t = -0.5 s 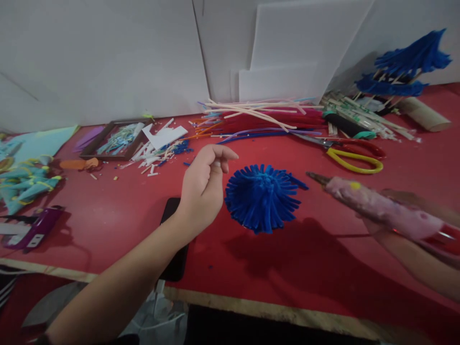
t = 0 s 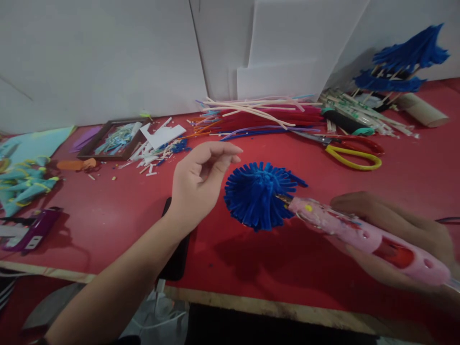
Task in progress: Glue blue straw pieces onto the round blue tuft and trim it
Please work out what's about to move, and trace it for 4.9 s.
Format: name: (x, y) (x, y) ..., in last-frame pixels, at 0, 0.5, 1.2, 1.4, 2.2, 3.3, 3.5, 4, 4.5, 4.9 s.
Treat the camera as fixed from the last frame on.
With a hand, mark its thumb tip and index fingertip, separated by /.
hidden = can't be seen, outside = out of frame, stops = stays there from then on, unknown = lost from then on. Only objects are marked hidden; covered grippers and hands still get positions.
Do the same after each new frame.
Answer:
pink hot glue gun: (356, 233) (364, 239) (368, 224) (365, 226) (373, 247) (349, 197) (333, 180) stops
short blue straw piece: (298, 180) (298, 180) (298, 180) (298, 180) (298, 180) (298, 180) (292, 175) (287, 156) hidden hidden
left hand: (234, 155)/(241, 158) (237, 158)/(251, 159) (249, 173)/(258, 166) (260, 184)/(262, 166) (264, 193)/(262, 170) (255, 177)/(259, 161) (245, 127)/(242, 117) (262, 125)/(268, 120) (294, 143)/(295, 142) (296, 151)/(300, 175)
right hand: (338, 223)/(329, 218) (344, 227)/(338, 227) (344, 213)/(343, 215) (342, 218)/(332, 207) (357, 236)/(346, 228) (348, 174)/(335, 177) (290, 174)/(296, 181) (293, 160)/(293, 164) (295, 136)/(289, 141) (309, 178)/(301, 180)

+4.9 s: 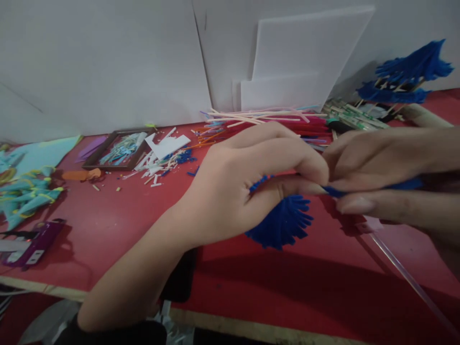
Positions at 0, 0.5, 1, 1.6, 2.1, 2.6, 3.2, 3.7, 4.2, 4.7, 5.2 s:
left hand: (316, 174)/(322, 199) (331, 190)/(322, 229) (227, 141)/(249, 143) (281, 204)/(273, 177) (295, 202)/(278, 174) (298, 199)/(286, 177) (290, 204)/(285, 178) (288, 194)/(285, 181) (287, 195)/(286, 182) (276, 186)/(282, 180) (289, 195)/(277, 167)

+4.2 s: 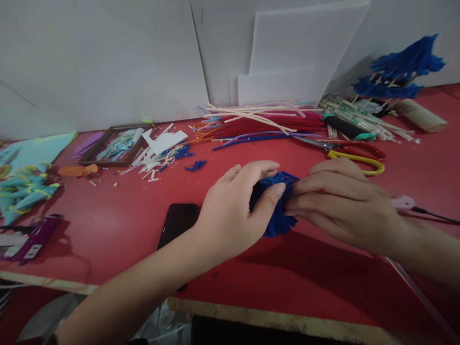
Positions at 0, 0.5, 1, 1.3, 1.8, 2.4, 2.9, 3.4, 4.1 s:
round blue tuft: (275, 203) (277, 203) (274, 205) (273, 203) (268, 197) (267, 198) (262, 190) (258, 186) (258, 186)
pink hot glue gun: (401, 203) (401, 203) (401, 203) (401, 203) (401, 203) (401, 203) (352, 192) (351, 183) (366, 164)
left hand: (281, 185)/(280, 173) (270, 177)/(276, 171) (282, 185)/(271, 158) (293, 202)/(268, 169) (269, 199)/(257, 163) (284, 207)/(266, 163) (262, 176)/(274, 157) (217, 133)/(226, 141) (218, 156)/(218, 148)
right hand: (292, 205)/(288, 209) (333, 136)/(343, 155) (286, 195)/(291, 197) (292, 197)/(286, 201) (401, 99)/(418, 130) (373, 187)/(362, 174) (373, 207)/(358, 199) (374, 206)/(354, 195) (375, 205)/(360, 194)

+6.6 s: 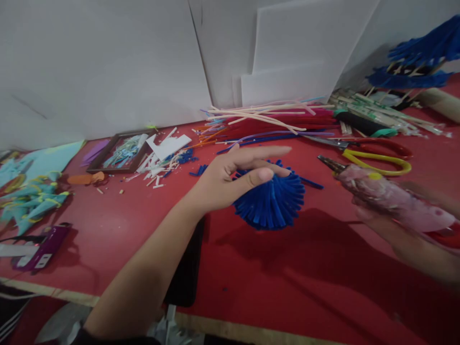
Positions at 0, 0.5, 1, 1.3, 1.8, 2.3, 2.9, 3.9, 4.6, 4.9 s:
pink hot glue gun: hidden hidden hidden (375, 226) (375, 227) (394, 237) (386, 231) (388, 230) (407, 234) (426, 240)
left hand: (285, 174)/(295, 158) (283, 185)/(281, 175) (271, 166)/(278, 155) (270, 175)/(275, 164) (270, 174)/(276, 167) (271, 174)/(277, 167) (275, 178)/(284, 168) (276, 177)/(286, 168) (273, 172)/(283, 168) (275, 176)/(282, 167)

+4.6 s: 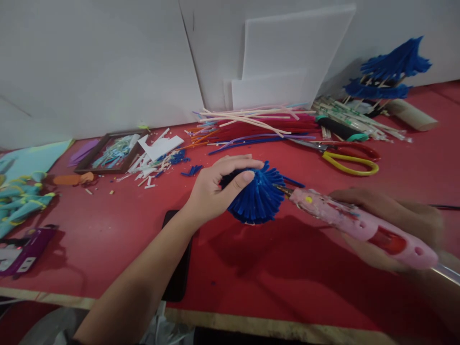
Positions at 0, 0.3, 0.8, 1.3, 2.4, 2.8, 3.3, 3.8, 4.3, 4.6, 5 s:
pink hot glue gun: (356, 222) hidden (338, 227) (340, 235) (364, 193) (367, 188) stops
short blue straw piece: (293, 182) (293, 182) (293, 182) (293, 182) (293, 182) (293, 182) (297, 149) hidden (283, 185) hidden (281, 178)
left hand: (256, 173)/(266, 169) (258, 177)/(265, 169) (231, 164)/(257, 157) (250, 182)/(258, 158) (249, 184)/(252, 157) (260, 195)/(254, 163) (256, 161)/(256, 141) (292, 147)/(287, 160) (285, 175)/(284, 198) (273, 168)/(281, 192) (254, 164)/(279, 141)
right hand: (331, 215)/(326, 203) (331, 213)/(324, 203) (323, 213)/(318, 210) (333, 222)/(333, 225) (358, 203)/(345, 180) (355, 177)/(332, 171) (303, 159)/(300, 164) (286, 158)/(295, 147) (308, 184)/(301, 205) (336, 185)/(319, 188) (312, 195)/(302, 199)

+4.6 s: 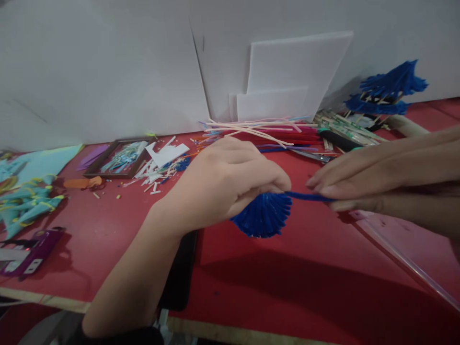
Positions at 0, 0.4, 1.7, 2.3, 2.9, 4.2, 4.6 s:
round blue tuft: (262, 212) (262, 212) (268, 208) (267, 208) (263, 207) (257, 202) (257, 202)
short blue straw piece: (309, 196) (288, 191) (278, 213) hidden hidden hidden hidden
short blue straw piece: hidden hidden hidden hidden hidden (284, 181) (296, 155)
left hand: (279, 181)/(286, 203) (260, 176)/(284, 155) (265, 184)/(273, 162) (264, 186)/(274, 162) (271, 176)/(271, 163) (246, 149)/(243, 150) (254, 207)/(266, 172)
right hand: (339, 199)/(322, 201) (316, 206)/(307, 210) (290, 220)/(302, 237) (286, 220)/(292, 230) (288, 220)/(285, 222) (282, 187)/(278, 189) (304, 161)/(302, 159)

